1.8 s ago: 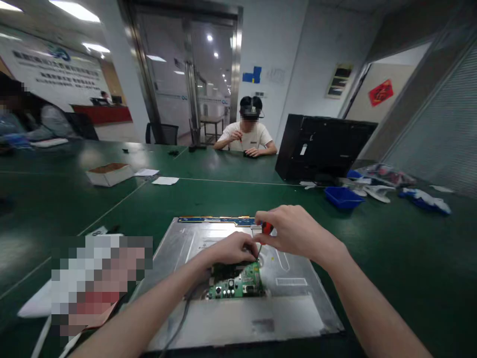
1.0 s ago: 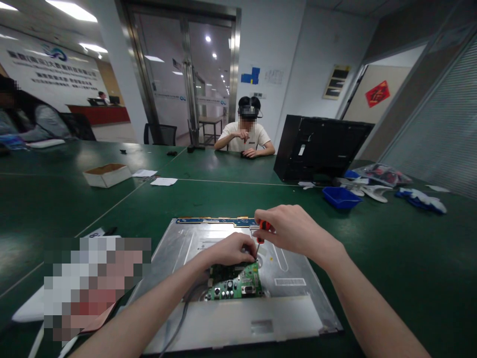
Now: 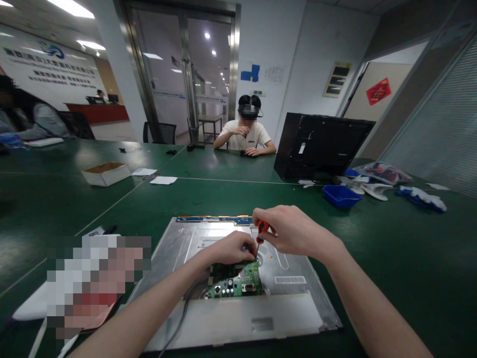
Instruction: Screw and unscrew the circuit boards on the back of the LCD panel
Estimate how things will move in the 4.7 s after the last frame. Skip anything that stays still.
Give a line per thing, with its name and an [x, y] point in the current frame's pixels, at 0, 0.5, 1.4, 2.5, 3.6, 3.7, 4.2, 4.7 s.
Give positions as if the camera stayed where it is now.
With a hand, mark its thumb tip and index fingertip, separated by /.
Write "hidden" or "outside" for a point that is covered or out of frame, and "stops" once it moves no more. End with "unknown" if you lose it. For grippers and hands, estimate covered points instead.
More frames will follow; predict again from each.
left hand: [253, 260]/[257, 259] [252, 259]/[257, 259] [252, 258]/[257, 259] [251, 257]/[257, 258] [126, 249]/[132, 239] [126, 251]/[131, 242] [105, 270]/[118, 253] [103, 276]/[122, 259]

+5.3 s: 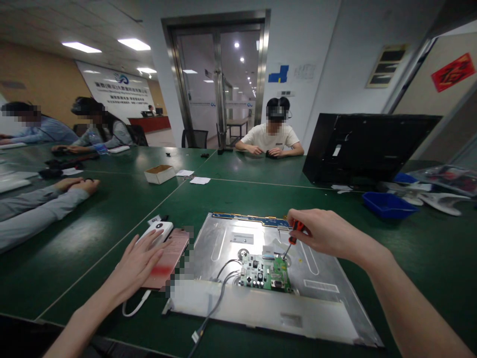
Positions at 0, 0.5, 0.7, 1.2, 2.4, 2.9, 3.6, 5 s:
left hand: [162, 252]/[172, 240] [153, 266]/[165, 253] [152, 274]/[165, 265] [165, 262]/[175, 244] [280, 257]/[282, 259] stops

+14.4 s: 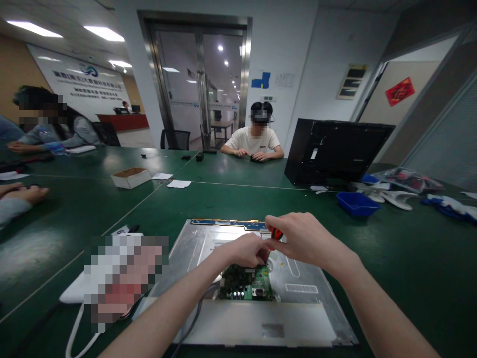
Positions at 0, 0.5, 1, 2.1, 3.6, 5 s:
right hand: [270, 240]/[273, 234] [271, 241]/[273, 236] [271, 240]/[274, 236] [272, 239]/[273, 236] [276, 240]/[274, 235] [279, 235]/[280, 228]

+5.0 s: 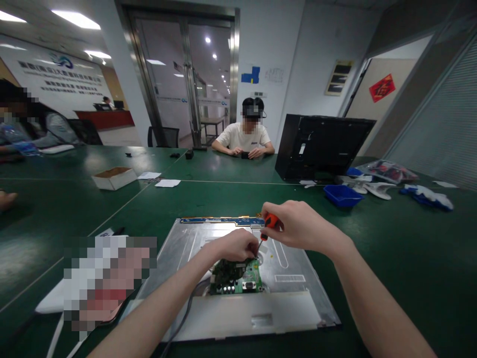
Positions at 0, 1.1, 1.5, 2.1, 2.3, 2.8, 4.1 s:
orange and black screwdriver: [265, 234] [292, 267] [292, 269] [286, 261] [284, 259] [284, 240] [268, 232]
left hand: [250, 257]/[254, 260] [217, 245]/[218, 247] [207, 250]/[207, 254] [196, 262]/[196, 266] [197, 258]/[197, 262] [217, 258]/[220, 260] [257, 275]/[260, 276]
right hand: [265, 229]/[267, 222] [300, 277]/[291, 267] [299, 280]/[291, 268] [295, 272]/[287, 261] [291, 267]/[284, 258] [291, 245]/[284, 238] [274, 237]/[267, 231]

